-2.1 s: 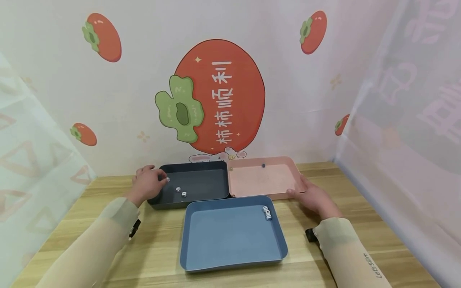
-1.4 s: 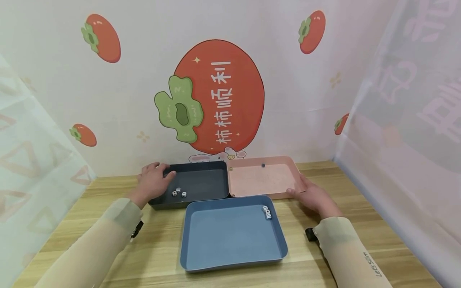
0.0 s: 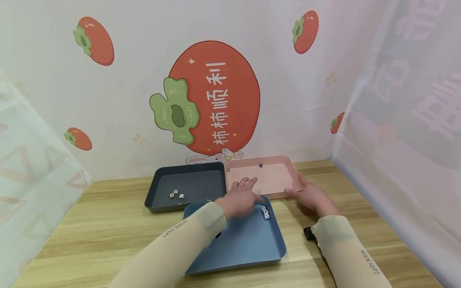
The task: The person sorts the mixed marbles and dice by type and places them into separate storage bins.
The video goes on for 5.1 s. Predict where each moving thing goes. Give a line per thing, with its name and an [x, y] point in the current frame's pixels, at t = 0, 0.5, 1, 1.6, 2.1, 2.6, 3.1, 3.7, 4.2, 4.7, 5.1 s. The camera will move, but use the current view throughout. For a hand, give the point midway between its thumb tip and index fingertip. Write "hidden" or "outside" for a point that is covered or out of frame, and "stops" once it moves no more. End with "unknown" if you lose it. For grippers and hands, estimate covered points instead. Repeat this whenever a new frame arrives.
small white die: [264, 209] [259, 212] [258, 216] [255, 218] [252, 215] [232, 192] [182, 181] [165, 184] [168, 192] stops
left hand: [259, 205] [258, 210] [257, 219] [256, 222] [252, 219] [228, 193] [181, 183] [162, 184] [164, 180] [190, 178] [233, 188]

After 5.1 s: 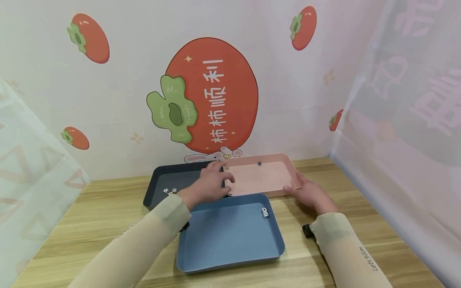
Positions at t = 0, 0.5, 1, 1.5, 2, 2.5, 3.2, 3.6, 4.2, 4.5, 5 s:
small white die: [264, 210] [264, 210] [258, 214] [253, 216] [251, 216] [251, 213] [239, 209] [231, 207] [201, 189] [190, 187] [187, 188]
left hand: [231, 186] [264, 210] [260, 215] [255, 220] [251, 219] [252, 216] [240, 214] [231, 210] [201, 192] [189, 190] [180, 178]

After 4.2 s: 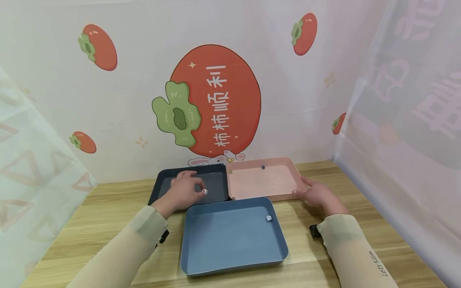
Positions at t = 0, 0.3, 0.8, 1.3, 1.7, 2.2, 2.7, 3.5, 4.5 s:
small white die: [205, 191] [193, 190] stops
small white die: [269, 218] [269, 218] [269, 218] [269, 218] [269, 218] [269, 219] [258, 220] [254, 220] [197, 179]
left hand: [204, 194] [193, 192] [184, 181] [201, 181] [239, 200] [266, 221] [259, 221] [254, 224] [197, 180]

